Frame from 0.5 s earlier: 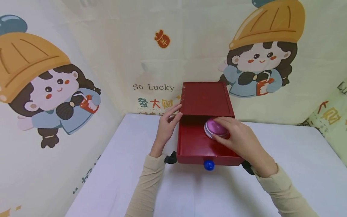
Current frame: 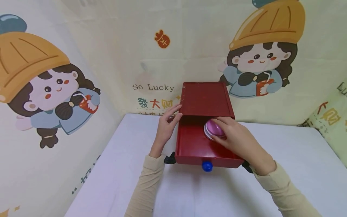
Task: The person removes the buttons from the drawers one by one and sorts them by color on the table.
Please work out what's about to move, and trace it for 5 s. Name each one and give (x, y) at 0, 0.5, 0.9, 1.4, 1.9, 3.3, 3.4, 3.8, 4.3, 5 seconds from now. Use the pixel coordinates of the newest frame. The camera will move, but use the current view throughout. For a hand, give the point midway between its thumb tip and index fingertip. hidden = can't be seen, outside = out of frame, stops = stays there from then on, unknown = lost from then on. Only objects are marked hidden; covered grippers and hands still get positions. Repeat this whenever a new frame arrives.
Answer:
pink button with white base: (215, 129) (214, 129) (213, 130) (213, 132) (212, 133) (224, 126) (227, 126) (235, 126) (244, 126) (255, 128)
right hand: (213, 131) (212, 131) (210, 133) (210, 134) (208, 136) (224, 131) (227, 131) (235, 131) (244, 131) (256, 131)

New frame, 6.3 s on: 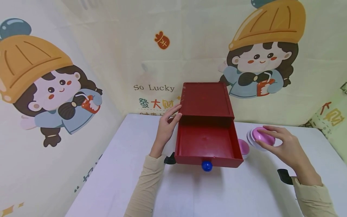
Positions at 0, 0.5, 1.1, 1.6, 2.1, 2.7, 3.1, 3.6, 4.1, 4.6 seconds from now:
pink button with white base: (261, 138) (263, 142) (264, 145) (263, 147) stops
right hand: (262, 138) (262, 141) (263, 144) (261, 147) (258, 148) (259, 146) (259, 144) (257, 141) (255, 140) (253, 141)

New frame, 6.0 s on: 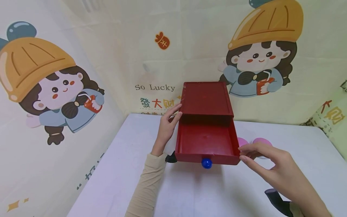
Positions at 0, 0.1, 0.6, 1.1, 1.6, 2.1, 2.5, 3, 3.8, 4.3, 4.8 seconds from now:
red drawer with blue knob: (207, 142) (207, 142) (207, 142) (207, 142) (207, 142) (207, 142) (207, 142) (207, 141) (206, 138) (206, 135) (206, 133)
right hand: (241, 157) (239, 159) (231, 165) (220, 168) (212, 168) (209, 167) (209, 166) (208, 163) (207, 156) (208, 152) (207, 147)

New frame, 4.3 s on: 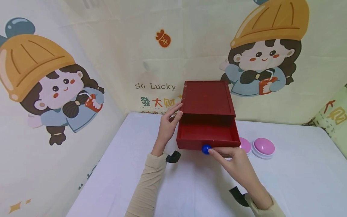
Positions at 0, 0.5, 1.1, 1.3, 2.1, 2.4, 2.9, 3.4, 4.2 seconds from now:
red drawer with blue knob: (208, 136) (207, 133) (207, 130) (207, 129) (207, 126) (207, 124) (207, 122) stops
right hand: (209, 153) (208, 148) (207, 142) (207, 139) (208, 133) (207, 131) (207, 128) (208, 126) (211, 129)

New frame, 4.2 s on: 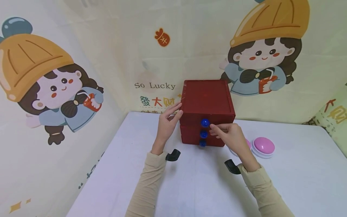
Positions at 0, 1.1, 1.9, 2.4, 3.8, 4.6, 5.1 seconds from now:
red drawer with blue knob: (205, 131) (203, 129) (203, 131) (202, 133) (202, 138) (203, 140) (203, 142)
right hand: (211, 129) (204, 137) (204, 139) (204, 141) (204, 150) (204, 153) (204, 155)

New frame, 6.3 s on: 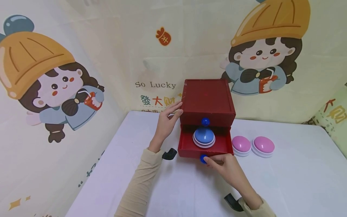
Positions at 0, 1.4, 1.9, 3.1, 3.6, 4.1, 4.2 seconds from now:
right hand: (204, 162) (204, 169) (204, 171) (213, 164) (215, 157) (214, 149) (214, 149)

